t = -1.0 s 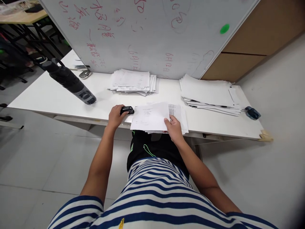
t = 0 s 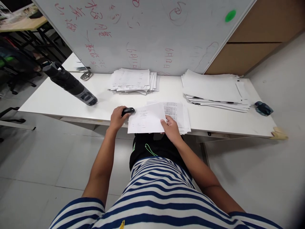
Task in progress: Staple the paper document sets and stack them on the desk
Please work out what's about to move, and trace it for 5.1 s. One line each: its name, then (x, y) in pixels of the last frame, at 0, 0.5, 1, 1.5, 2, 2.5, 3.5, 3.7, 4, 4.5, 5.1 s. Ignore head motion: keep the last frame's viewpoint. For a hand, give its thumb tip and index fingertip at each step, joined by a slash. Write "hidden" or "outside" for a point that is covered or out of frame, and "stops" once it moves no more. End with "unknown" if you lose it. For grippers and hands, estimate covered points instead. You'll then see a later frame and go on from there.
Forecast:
paper set with sparse text: (147, 119) (145, 121) (145, 123) (144, 119) (159, 118) (162, 116) stops
left hand: (129, 114)/(128, 109) (129, 99)/(129, 100) (136, 103)/(133, 101) (130, 104)/(131, 102) (129, 106)/(129, 111) (129, 106)/(129, 112) (137, 91)/(135, 92) (145, 84)/(140, 80) (145, 84)/(140, 81) (145, 84)/(141, 81) (140, 77)/(139, 82)
right hand: (161, 120)/(160, 116) (158, 121)/(155, 120) (156, 124)/(154, 122) (156, 121)/(154, 123) (176, 119)/(172, 118) (180, 117)/(176, 116) (192, 111)/(202, 105) stops

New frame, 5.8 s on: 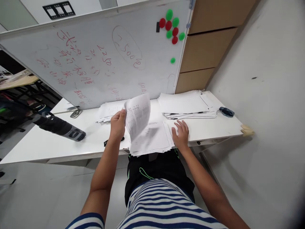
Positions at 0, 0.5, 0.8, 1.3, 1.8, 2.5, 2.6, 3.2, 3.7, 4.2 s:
paper set with printed tables: (137, 116) (150, 134) (152, 134) (148, 138) (146, 129) (144, 132) (144, 132) (144, 131) (143, 134) (144, 147)
left hand: (123, 110)/(127, 114) (129, 129)/(129, 129) (128, 135)/(132, 138) (128, 137)/(132, 132) (136, 133)/(137, 127) (137, 132)/(138, 129) (137, 131)/(137, 129) (136, 134)/(136, 131) (135, 138)/(135, 137) (119, 144)/(115, 136)
right hand: (172, 129)/(173, 124) (165, 142)/(165, 135) (167, 143)/(168, 137) (167, 142)/(166, 142) (160, 129)/(159, 126) (153, 132)/(153, 132) (153, 132)/(153, 131) (157, 134)/(154, 131) (157, 138)/(154, 136) (154, 147)/(153, 142)

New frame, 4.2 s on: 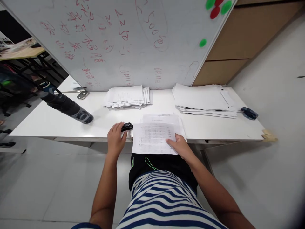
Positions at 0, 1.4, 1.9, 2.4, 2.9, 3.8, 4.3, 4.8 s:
paper set with printed tables: (154, 138) (143, 135) (145, 133) (145, 133) (145, 134) (145, 134) (158, 131) (158, 133)
left hand: (128, 131)/(125, 123) (126, 116)/(127, 117) (134, 116)/(131, 116) (134, 116)/(131, 116) (135, 117)/(132, 117) (131, 114)/(131, 113) (122, 122)/(123, 120) (121, 122)/(123, 120)
right hand: (166, 139)/(164, 134) (154, 131)/(153, 127) (155, 132)/(153, 129) (155, 132)/(152, 129) (155, 132)/(152, 129) (155, 132)/(152, 129) (171, 127)/(168, 126) (172, 130)/(170, 128)

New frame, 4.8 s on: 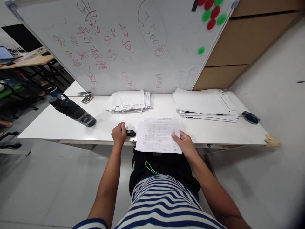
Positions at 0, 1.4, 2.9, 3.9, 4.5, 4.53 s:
paper set with printed forms: (127, 99) (127, 99) (131, 97) (132, 98) (137, 91) (137, 91)
left hand: (122, 125)/(124, 124) (138, 102)/(132, 99) (135, 100)/(131, 103) (137, 102)/(133, 101) (138, 99)/(135, 98) (138, 99)/(135, 98)
right hand: (173, 134)/(170, 132) (188, 125)/(196, 119) stops

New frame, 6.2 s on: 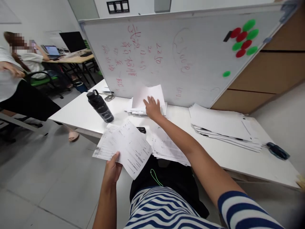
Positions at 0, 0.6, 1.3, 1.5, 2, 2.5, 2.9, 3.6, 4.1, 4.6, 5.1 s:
black stapler: (139, 130) (139, 130) (139, 130) (139, 130) (139, 130) (139, 130) (139, 130) (139, 130) (139, 129) (137, 133) (140, 136)
paper set with printed forms: (125, 146) (130, 132) (186, 133) (183, 135) (182, 132) (177, 131) (175, 135) (167, 131) (170, 141) (163, 142) (159, 142)
left hand: (119, 150)/(114, 141) (128, 139)/(123, 128) (179, 134)/(175, 131) (180, 135)/(178, 128) (177, 132)/(176, 131) (174, 131)/(172, 128) (174, 131)/(171, 126) (165, 132)/(161, 127) (141, 132)/(139, 125) (139, 135)/(137, 132) (140, 126)/(140, 127)
right hand: (149, 107)/(146, 101) (161, 125)/(159, 115) (206, 138)/(202, 134) (203, 136)/(201, 131) (201, 132)/(197, 131) (187, 136)/(184, 132) (185, 138)/(185, 133) (181, 143)/(179, 139) (187, 146)/(184, 143) (180, 146)/(177, 144) (173, 144)/(170, 141)

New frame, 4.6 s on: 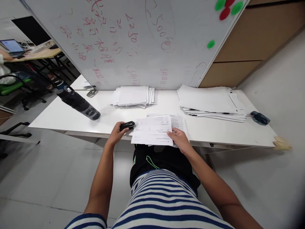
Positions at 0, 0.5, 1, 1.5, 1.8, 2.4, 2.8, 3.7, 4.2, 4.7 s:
paper set with printed forms: (152, 130) (148, 131) (149, 130) (147, 129) (155, 128) (161, 129) stops
left hand: (127, 128)/(125, 124) (126, 118)/(127, 119) (139, 115)/(135, 113) (127, 118)/(130, 116) (126, 124)/(128, 129) (125, 124)/(128, 128) (125, 124)/(128, 128) (127, 123)/(128, 125) (141, 106)/(138, 104) (142, 98)/(138, 96)
right hand: (167, 131)/(166, 130) (160, 130)/(158, 128) (161, 130)/(159, 129) (159, 129)/(155, 129) (167, 126)/(165, 127) (177, 129)/(174, 127) (180, 129)/(177, 126) (191, 125)/(198, 119) stops

